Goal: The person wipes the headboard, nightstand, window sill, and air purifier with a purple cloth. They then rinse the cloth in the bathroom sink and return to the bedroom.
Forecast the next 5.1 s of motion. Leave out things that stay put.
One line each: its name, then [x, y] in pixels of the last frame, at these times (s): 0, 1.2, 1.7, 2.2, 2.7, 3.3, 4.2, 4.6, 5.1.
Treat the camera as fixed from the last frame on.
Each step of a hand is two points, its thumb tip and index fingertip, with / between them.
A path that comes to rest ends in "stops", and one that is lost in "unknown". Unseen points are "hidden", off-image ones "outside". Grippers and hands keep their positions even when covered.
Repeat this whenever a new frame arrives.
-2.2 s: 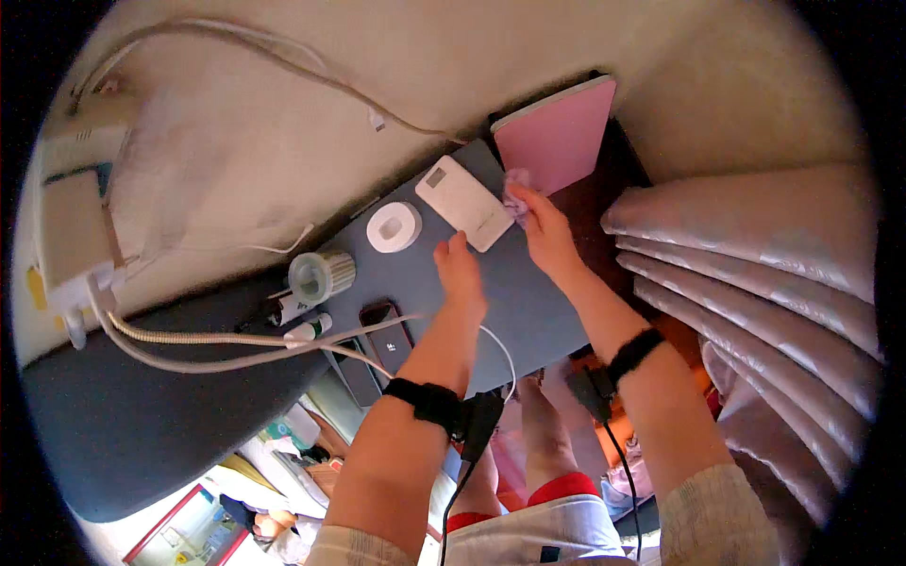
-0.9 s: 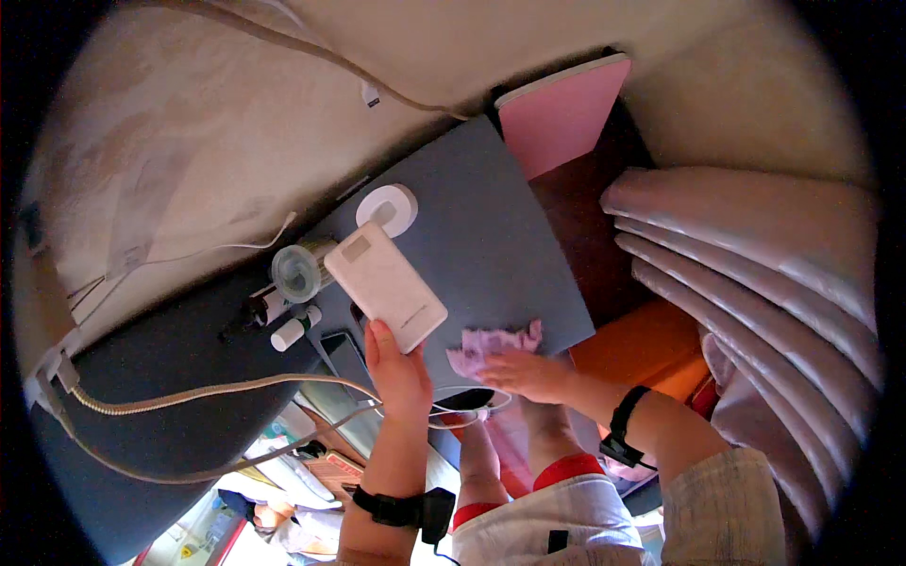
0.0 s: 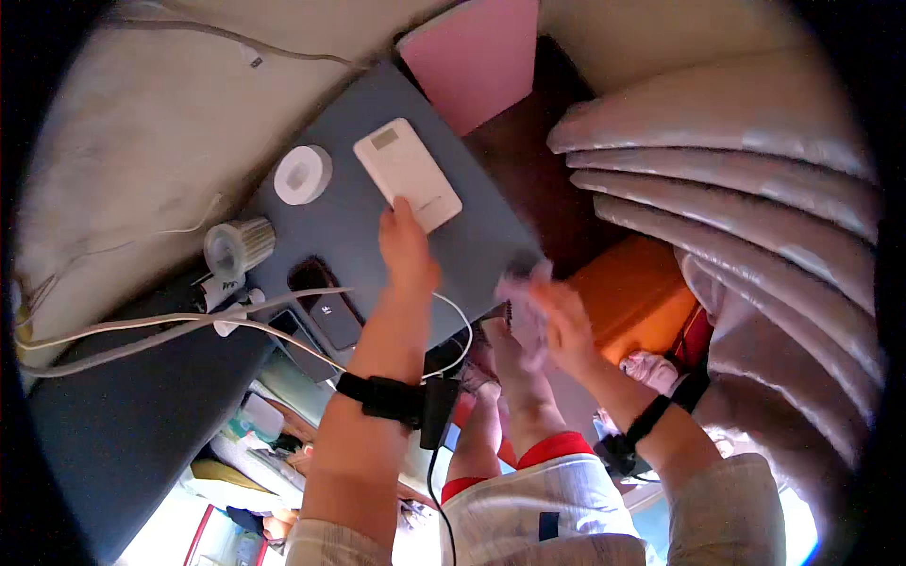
purple cloth: [524, 308] [569, 495] [639, 549] [703, 549] [739, 532] [785, 485] hidden hidden hidden
left hand: [398, 199]/[405, 196] [498, 489]/[495, 455] outside/[634, 557] [723, 537]/[735, 524] [759, 518]/[753, 516] unknown
right hand: [543, 314]/[531, 298] [617, 494]/[592, 468] [636, 551]/[644, 532] [712, 549]/[721, 538] [734, 538]/[750, 530] [789, 490]/[796, 468] unknown

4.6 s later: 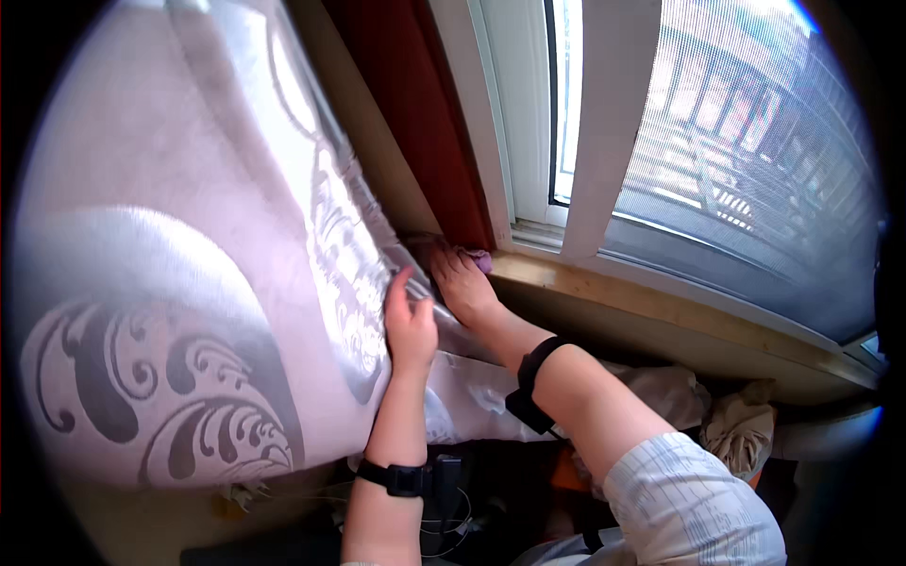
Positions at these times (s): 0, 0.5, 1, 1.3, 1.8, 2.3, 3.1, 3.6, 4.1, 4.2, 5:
purple cloth: [470, 259] [529, 266] [720, 319] [781, 340] [835, 357] [855, 360] [861, 367] [865, 373] [870, 378] [871, 377] hidden
pink patterned curtain: [205, 269] [337, 192] hidden hidden hidden hidden hidden hidden hidden hidden hidden
left hand: [424, 299]/[407, 265] [501, 320]/[516, 270] [686, 372]/[707, 323] [751, 389]/[772, 344] [809, 393]/[828, 360] [838, 394]/[853, 363] [856, 394]/[860, 366] [868, 389]/[862, 385] unknown
right hand: [444, 284]/[435, 255] [538, 306]/[529, 273] [720, 358]/[720, 325] [777, 372]/[782, 346] [830, 380]/[835, 359] [851, 376]/[852, 360] [862, 377]/[855, 368] [865, 369]/[856, 369] unknown

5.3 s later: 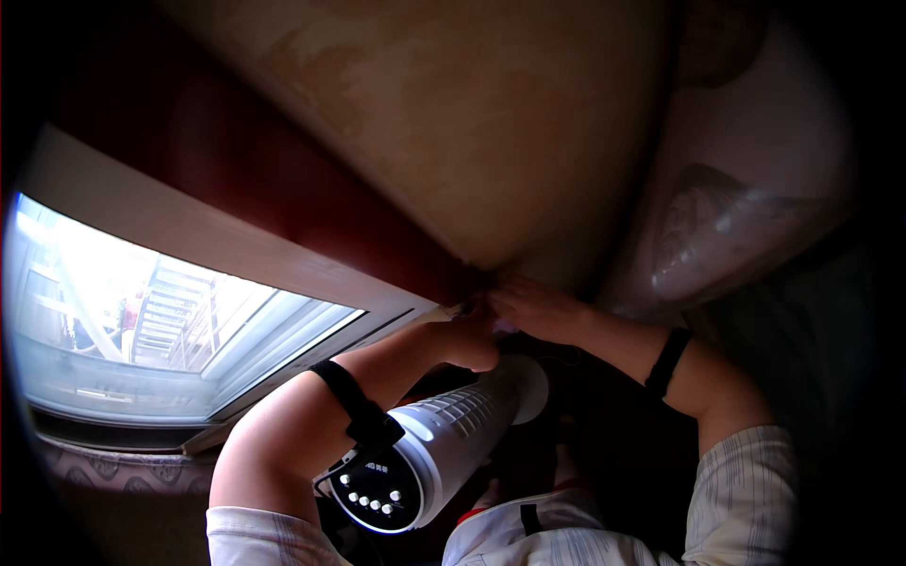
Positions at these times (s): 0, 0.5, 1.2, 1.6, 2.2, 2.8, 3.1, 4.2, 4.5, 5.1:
purple cloth: [498, 321] [514, 311] [575, 360] [569, 419] [364, 437] [383, 516] [384, 478] [389, 436] [418, 509] [367, 444]
left hand: [476, 363]/[487, 303] [493, 340]/[507, 284] [573, 388]/[543, 325] [571, 464]/[556, 422] [396, 521]/[311, 443] [410, 503]/[344, 434] [409, 505]/[342, 432] [410, 499]/[339, 431] [411, 502]/[336, 432] [428, 491]/[375, 437]
right hand: [507, 318]/[489, 302] [523, 298]/[513, 287] [602, 340]/[586, 300] [565, 440]/[585, 386] [376, 444]/[360, 414] [412, 527]/[372, 516] [408, 489]/[373, 473] [415, 443]/[378, 433] [443, 522]/[408, 503] [360, 466]/[353, 451]

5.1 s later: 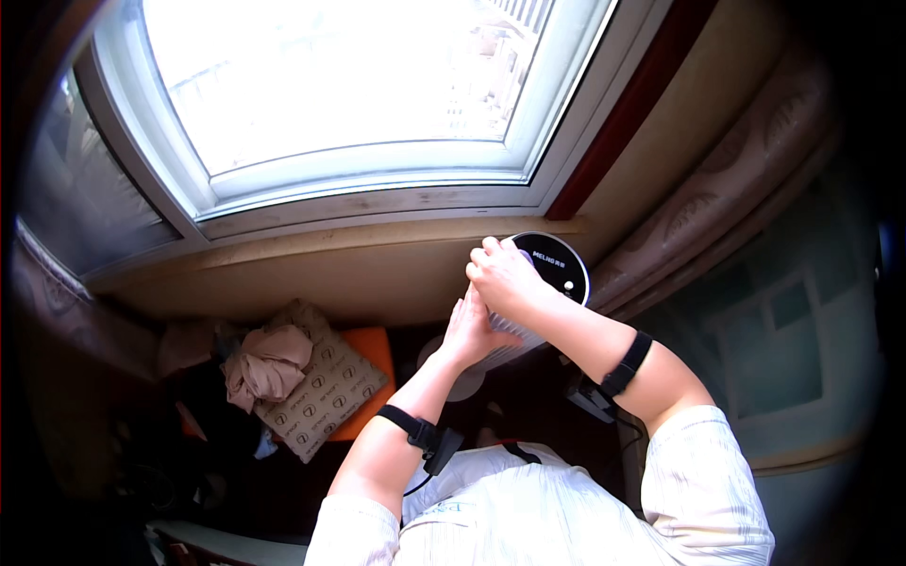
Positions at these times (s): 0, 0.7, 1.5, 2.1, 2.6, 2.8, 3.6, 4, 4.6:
purple cloth: [521, 259] [530, 338] [582, 289] [574, 271] [567, 256] [590, 308] [548, 278] [545, 306] [657, 377]
left hand: [513, 339]/[491, 274] [484, 319]/[470, 254] [502, 267]/[484, 240] [515, 271]/[469, 228] [518, 264]/[473, 227] [515, 261]/[473, 226] [529, 255]/[486, 221] [527, 258]/[490, 224] [541, 254]/[511, 224]
right hand: [484, 288]/[480, 274] [545, 357]/[535, 346] [582, 281]/[578, 276] [471, 246]/[462, 247] [568, 251]/[558, 245] [592, 295]/[582, 287] [563, 283]/[542, 274] [566, 317]/[545, 309] [665, 363]/[657, 348]

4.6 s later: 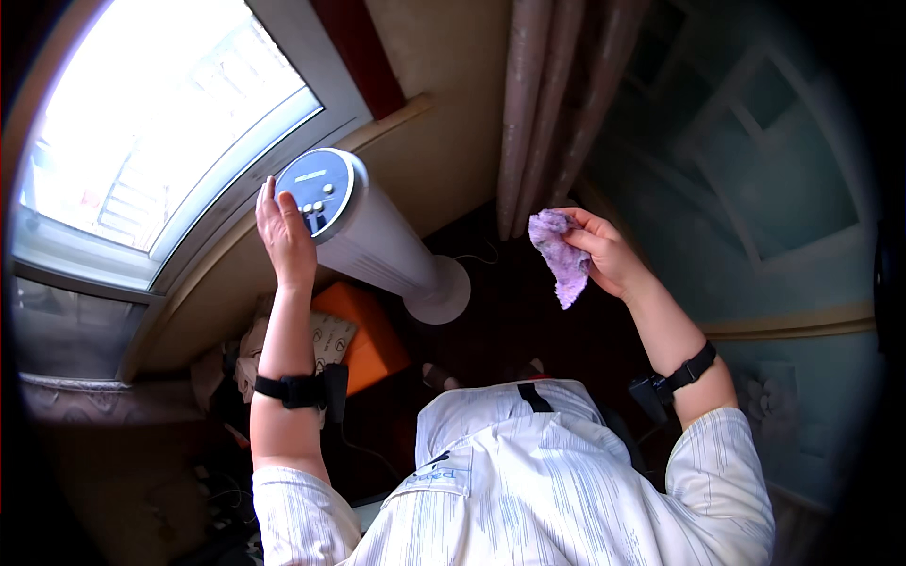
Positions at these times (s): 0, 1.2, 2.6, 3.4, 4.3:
purple cloth: [559, 255] [535, 260] [426, 283] [452, 288] [459, 295]
left hand: [282, 194]/[270, 178] [477, 342]/[472, 339] [444, 332]/[432, 330] [439, 307]/[429, 304] [468, 305]/[464, 295]
right hand: [565, 232]/[546, 215] [533, 258]/[520, 252] [430, 279]/[415, 282] [457, 289]/[449, 287] [472, 282]/[457, 282]

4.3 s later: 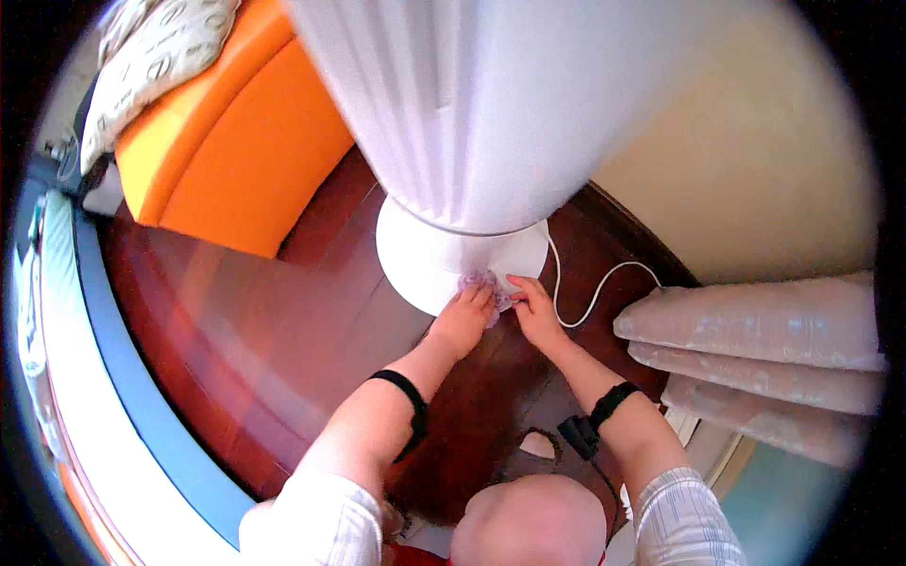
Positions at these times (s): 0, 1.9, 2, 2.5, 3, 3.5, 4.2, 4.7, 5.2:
purple cloth: [486, 291] [435, 281] [441, 286] [408, 205] [427, 280] [419, 291] [406, 215] [382, 141] [381, 158]
white tower air purifier: [474, 113] [474, 113] [474, 113] [474, 113] [474, 113] [474, 113] [474, 113] [461, 77] [396, 53]
left hand: [478, 319]/[491, 300] [435, 304]/[441, 285] [435, 306]/[444, 289] [395, 224]/[406, 210] [415, 297]/[429, 276] [401, 297]/[417, 281] [394, 233]/[401, 203] [369, 157]/[385, 130] [377, 165]/[407, 132]
right hand: [522, 304]/[509, 275] [533, 295]/[543, 269] [533, 295]/[542, 267] [530, 288]/[541, 270] [538, 299]/[542, 286] [512, 273]/[517, 265] [481, 264]/[495, 255] [543, 207]/[532, 206] [547, 158]/[521, 166]

